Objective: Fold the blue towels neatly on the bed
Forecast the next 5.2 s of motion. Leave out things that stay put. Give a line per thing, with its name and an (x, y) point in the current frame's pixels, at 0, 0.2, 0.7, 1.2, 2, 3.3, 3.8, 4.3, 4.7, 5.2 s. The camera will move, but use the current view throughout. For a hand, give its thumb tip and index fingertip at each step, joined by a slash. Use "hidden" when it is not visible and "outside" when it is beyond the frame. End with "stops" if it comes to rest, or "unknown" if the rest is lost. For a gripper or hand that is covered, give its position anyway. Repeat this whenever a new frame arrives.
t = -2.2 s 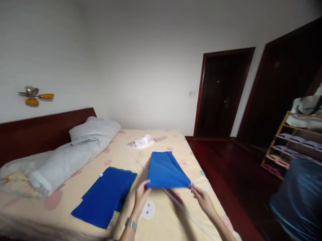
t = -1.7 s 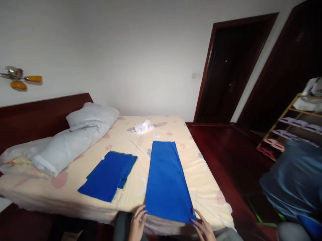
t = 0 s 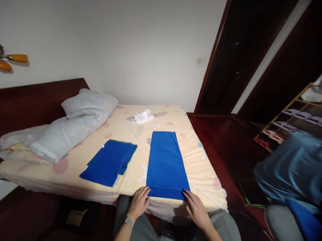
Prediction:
left hand: (148, 196)/(153, 189) (146, 195)/(151, 189) (147, 187)/(148, 185) (147, 189)/(147, 188) (144, 191)/(147, 186) (145, 186)/(145, 183) (144, 184)/(144, 184) (144, 186)/(144, 186) (145, 197)/(150, 188) (145, 180)/(146, 178)
right hand: (189, 204)/(183, 193) (191, 205)/(185, 192) (189, 190)/(187, 189) (189, 194)/(188, 195) (189, 193)/(191, 189) (191, 193)/(189, 191) (189, 192)/(186, 190) (187, 193)/(187, 189) (188, 203)/(184, 192) (188, 184)/(186, 187)

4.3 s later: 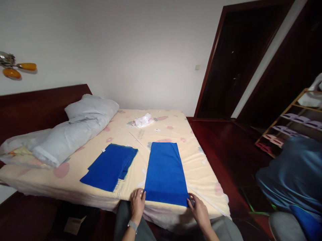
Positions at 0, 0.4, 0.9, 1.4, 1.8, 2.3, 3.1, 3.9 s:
left hand: (145, 191)/(145, 190) (145, 202)/(150, 193) (145, 184)/(146, 183) (145, 192)/(145, 190) (146, 201)/(151, 192) (145, 186)/(146, 184) (145, 193)/(144, 189) (145, 193)/(146, 190)
right hand: (188, 198)/(188, 194) (190, 209)/(185, 197) (189, 189)/(187, 192) (190, 196)/(189, 197) (189, 209)/(183, 196) (187, 191)/(185, 193) (187, 199)/(188, 191) (189, 196)/(187, 194)

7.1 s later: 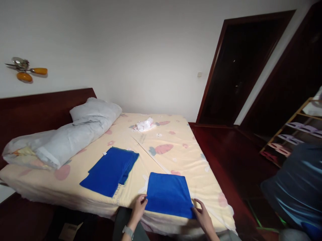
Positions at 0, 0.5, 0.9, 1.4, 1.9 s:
left hand: (148, 197)/(147, 195) (145, 209)/(149, 199) (148, 195)/(148, 196) stops
right hand: (193, 206)/(193, 201) (195, 220)/(189, 204) (191, 202)/(191, 205) (193, 203)/(195, 212) unknown

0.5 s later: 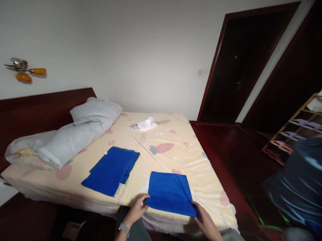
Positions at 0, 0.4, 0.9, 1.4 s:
left hand: (146, 207)/(150, 197) (148, 193)/(149, 194) stops
right hand: (196, 218)/(190, 202) (192, 200)/(191, 203) (194, 201)/(196, 209) unknown

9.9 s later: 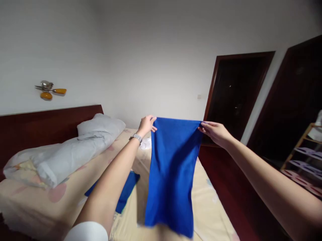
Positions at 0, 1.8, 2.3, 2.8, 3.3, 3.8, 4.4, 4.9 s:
blue towel: (172, 173) (168, 201) (167, 204) (168, 204) (168, 204) (168, 206) (169, 208) (168, 202)
left hand: (158, 117)/(157, 121) (147, 234)/(148, 237) (142, 238)/(143, 237) (145, 237)/(145, 240) (143, 238)/(143, 240) (144, 238)/outside outside (145, 233)/outside
right hand: (201, 121)/(200, 124) outside outside outside outside outside outside outside

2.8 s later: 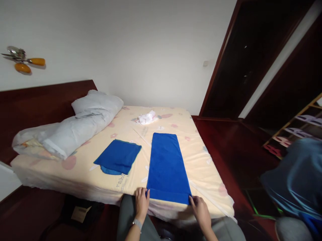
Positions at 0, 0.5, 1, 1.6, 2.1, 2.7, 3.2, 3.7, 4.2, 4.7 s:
left hand: (148, 189)/(148, 191) (147, 190)/(147, 191) (147, 190)/(146, 194) (147, 201)/(150, 193) (148, 187)/(148, 193) (148, 190)/(147, 194) (146, 192)/(147, 192) (147, 191)/(148, 185) (147, 183)/(148, 183) (145, 187)/(147, 190)
right hand: (190, 196)/(191, 200) (190, 196)/(190, 194) (192, 197)/(193, 201) (193, 205)/(190, 199) (191, 193)/(189, 194) (190, 196)/(191, 194) (191, 204)/(186, 195) (190, 196)/(188, 191) (190, 188)/(188, 189) (191, 196)/(190, 199)

